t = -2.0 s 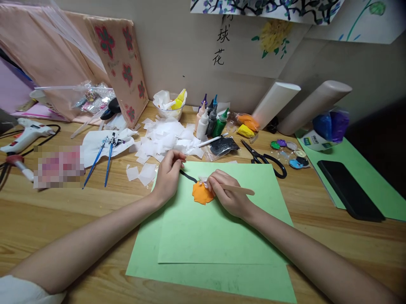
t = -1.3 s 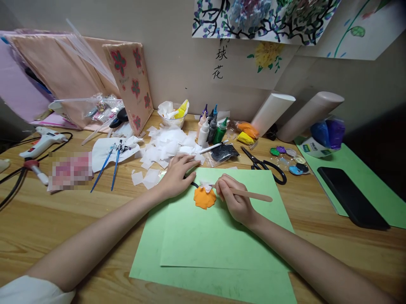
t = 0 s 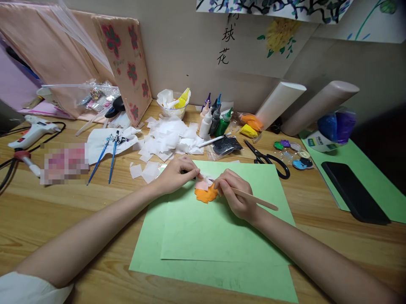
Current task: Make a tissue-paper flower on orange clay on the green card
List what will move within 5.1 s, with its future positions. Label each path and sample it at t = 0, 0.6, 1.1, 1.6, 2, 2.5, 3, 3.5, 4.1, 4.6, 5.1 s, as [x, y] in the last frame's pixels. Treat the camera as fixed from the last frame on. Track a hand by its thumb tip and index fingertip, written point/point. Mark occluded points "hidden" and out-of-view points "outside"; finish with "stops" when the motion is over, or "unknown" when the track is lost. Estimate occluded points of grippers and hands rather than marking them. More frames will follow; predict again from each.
wooden sculpting tool: [246, 196] [233, 188] [234, 189] [236, 188] [239, 189] [236, 186] [232, 185] [232, 194] [249, 195] [256, 189] [253, 199]
left hand: [202, 170]/[204, 180] [203, 171]/[204, 181] [201, 170]/[203, 180] [201, 167]/[203, 176] [200, 167]/[203, 177] [201, 167]/[203, 177] [201, 167]/[203, 176] [200, 165]/[203, 174] [189, 164]/[203, 157] [192, 178]/[204, 185] [200, 181]/[194, 180]
right hand: [221, 181]/[216, 192] [210, 179]/[212, 192] [211, 179]/[214, 192] [213, 177]/[216, 191] [216, 177]/[219, 192] [213, 176]/[215, 191] [211, 176]/[217, 191] [210, 183]/[213, 196] [227, 178]/[224, 194] [237, 173]/[229, 188] [230, 185]/[226, 201]

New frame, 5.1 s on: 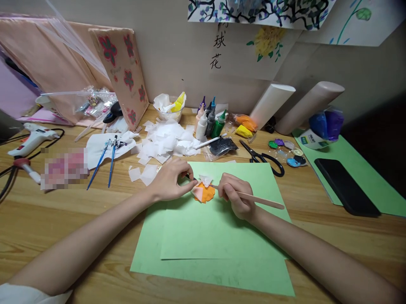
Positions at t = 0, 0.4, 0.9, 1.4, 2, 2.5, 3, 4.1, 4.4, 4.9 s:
wooden sculpting tool: [248, 197] [250, 200] [235, 199] [230, 195] [231, 192] [230, 190] [232, 191] [231, 182] [229, 184] [240, 193]
white tissue square: [197, 193] [198, 197] [202, 189] [200, 187] [201, 184] [201, 184] stops
left hand: [197, 182]/[192, 181] [198, 196]/[193, 193] [200, 185]/[195, 186] [198, 172]/[196, 186] [197, 171]/[197, 185] [197, 171]/[196, 186] [198, 173]/[192, 187] [197, 173]/[195, 186] [196, 171]/[196, 185] [180, 159]/[181, 158]
right hand: [226, 184]/[223, 200] [226, 187]/[223, 203] [212, 187]/[213, 199] [209, 183]/[213, 195] [210, 181]/[216, 195] [209, 179]/[213, 193] [210, 180]/[215, 195] [211, 173]/[215, 190] [209, 175]/[216, 191] [218, 181]/[220, 198]

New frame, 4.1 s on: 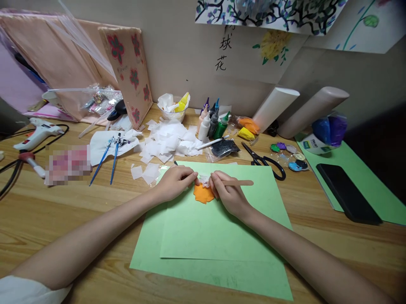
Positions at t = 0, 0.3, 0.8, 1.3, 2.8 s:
wooden sculpting tool: [232, 183] [230, 186] [241, 195] [242, 196] [235, 193]
left hand: [198, 173]/[196, 186] [198, 171]/[197, 185] [182, 159]/[183, 158] [180, 154]/[182, 154] [200, 189]/[199, 188]
right hand: [213, 174]/[216, 191] [211, 175]/[217, 192] [220, 182]/[221, 199] [220, 182]/[221, 199] [214, 181]/[212, 194]

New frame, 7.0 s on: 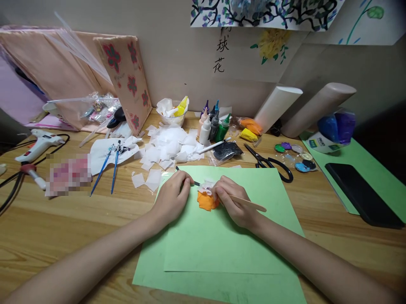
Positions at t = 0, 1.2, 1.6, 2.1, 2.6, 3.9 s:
wooden sculpting tool: [241, 200] [235, 198] [248, 206] [236, 208] [237, 198] [235, 201]
white tissue square: hidden hidden hidden [203, 201] [206, 197] [205, 189]
left hand: [189, 179]/[192, 186] [182, 168]/[186, 177] [177, 164]/[175, 164] [197, 191]/[194, 195] [200, 190]/[197, 192] [193, 179]/[193, 188]
right hand: [219, 187]/[217, 202] [214, 186]/[220, 202] [224, 189]/[223, 206] [215, 197]/[217, 211] [216, 187]/[216, 202] [213, 189]/[215, 204]

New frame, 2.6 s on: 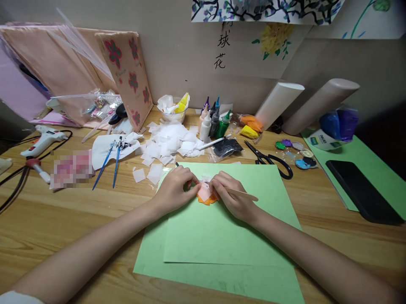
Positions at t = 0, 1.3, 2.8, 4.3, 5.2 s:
wooden sculpting tool: [235, 193] [234, 195] [242, 199] [245, 182] [244, 179]
white tissue square: [205, 192] [204, 184] [205, 184] hidden [206, 183]
left hand: [199, 185]/[197, 187] [193, 174]/[192, 183] [180, 162]/[186, 157] [209, 199]/[218, 187] [194, 177]/[196, 179]
right hand: [215, 181]/[215, 196] [212, 184]/[214, 198] [220, 185]/[218, 201] [231, 170]/[224, 189] [227, 168]/[222, 186]

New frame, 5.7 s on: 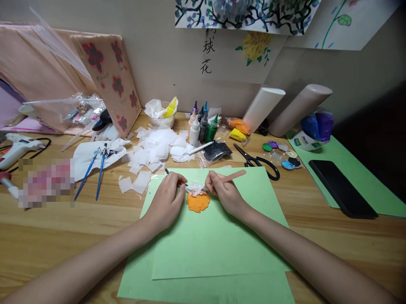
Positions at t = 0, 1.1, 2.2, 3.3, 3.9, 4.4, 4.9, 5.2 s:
wooden sculpting tool: [227, 178] [240, 188] [238, 185] [238, 185] [239, 184] [260, 186] [239, 180] [237, 179]
white tissue square: hidden hidden [178, 166] [184, 184] [180, 181] [219, 206] [213, 194] [208, 189]
left hand: [184, 183]/[186, 185] [185, 183]/[187, 185] [171, 167]/[173, 164] [179, 179]/[183, 175] [173, 184]/[173, 180] [220, 201]/[224, 204] [207, 184]/[210, 186] [203, 186]/[211, 185]
right hand: [211, 171]/[212, 191] [224, 174]/[218, 195] [224, 172]/[216, 192] [224, 172]/[217, 193] [225, 171]/[217, 191] [250, 167]/[234, 186] [227, 169]/[222, 192] [224, 169]/[221, 192]

